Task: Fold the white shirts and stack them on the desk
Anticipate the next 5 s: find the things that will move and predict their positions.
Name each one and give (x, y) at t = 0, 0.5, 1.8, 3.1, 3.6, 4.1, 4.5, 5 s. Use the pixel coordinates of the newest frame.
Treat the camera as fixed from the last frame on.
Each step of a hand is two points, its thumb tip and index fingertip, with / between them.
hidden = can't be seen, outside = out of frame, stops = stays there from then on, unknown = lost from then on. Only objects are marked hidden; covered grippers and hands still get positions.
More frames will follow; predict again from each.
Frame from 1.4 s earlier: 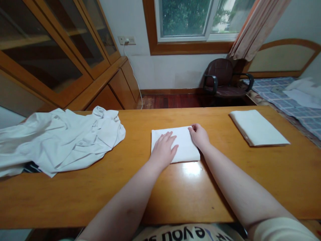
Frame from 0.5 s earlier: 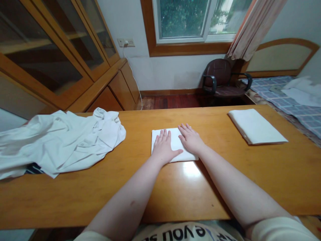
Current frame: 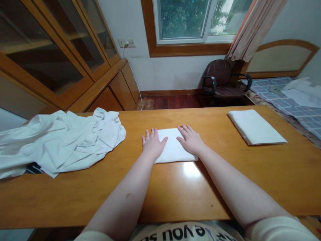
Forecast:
left hand: (166, 137)/(154, 129) (173, 145)/(171, 135) (188, 153)/(180, 137) (144, 133)/(144, 136) (155, 144)/(151, 147) (152, 133)/(149, 130) (171, 146)/(162, 130) (175, 147)/(169, 132)
right hand: (178, 137)/(178, 127) (185, 133)/(186, 131) (185, 131)/(183, 128) (185, 132)/(183, 128) (185, 131)/(183, 128) (186, 131)/(183, 129) (184, 129)/(185, 133) (186, 130)/(185, 134)

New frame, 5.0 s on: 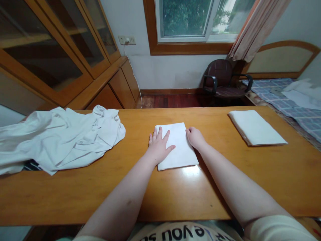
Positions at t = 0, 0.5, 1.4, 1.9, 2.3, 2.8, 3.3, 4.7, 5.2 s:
folded white shirt: (176, 145) (175, 146) (174, 147) (171, 142) (171, 143) (172, 136) (168, 135) hidden (267, 123)
left hand: (175, 146)/(169, 131) (182, 155)/(172, 131) (163, 131)/(165, 130) (159, 128)/(162, 126) (159, 128)/(163, 126) (164, 132)/(165, 129) (149, 125)/(155, 124) (155, 129)/(157, 128) (155, 129)/(157, 128)
right hand: (187, 129)/(186, 133) (179, 135)/(177, 126) (180, 134)/(180, 127) (181, 134)/(178, 136) (182, 134)/(178, 133) (185, 138)/(179, 138) (187, 137)/(184, 134) unknown

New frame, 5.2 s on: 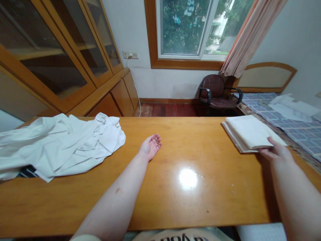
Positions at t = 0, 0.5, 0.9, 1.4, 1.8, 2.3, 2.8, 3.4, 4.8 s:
crumpled white collared shirt: (91, 146) (91, 146) (91, 146) (91, 146) (91, 146) (91, 146) (89, 145) (112, 145) (155, 143)
left hand: (154, 136)/(156, 135) (155, 137)/(157, 135) (155, 137)/(157, 135) (156, 137)/(157, 135) (156, 137)/(158, 136) (132, 135)/(121, 129) (113, 139)/(111, 137) (139, 141)/(139, 136) (145, 137)/(147, 138)
right hand: (265, 138)/(265, 136) (261, 139)/(279, 137) (232, 131)/(237, 124) (231, 128)/(240, 123) (189, 141)/(191, 136) (189, 139)/(190, 135) (189, 141)/(190, 136) (189, 141)/(189, 136) (192, 135)/(190, 135)

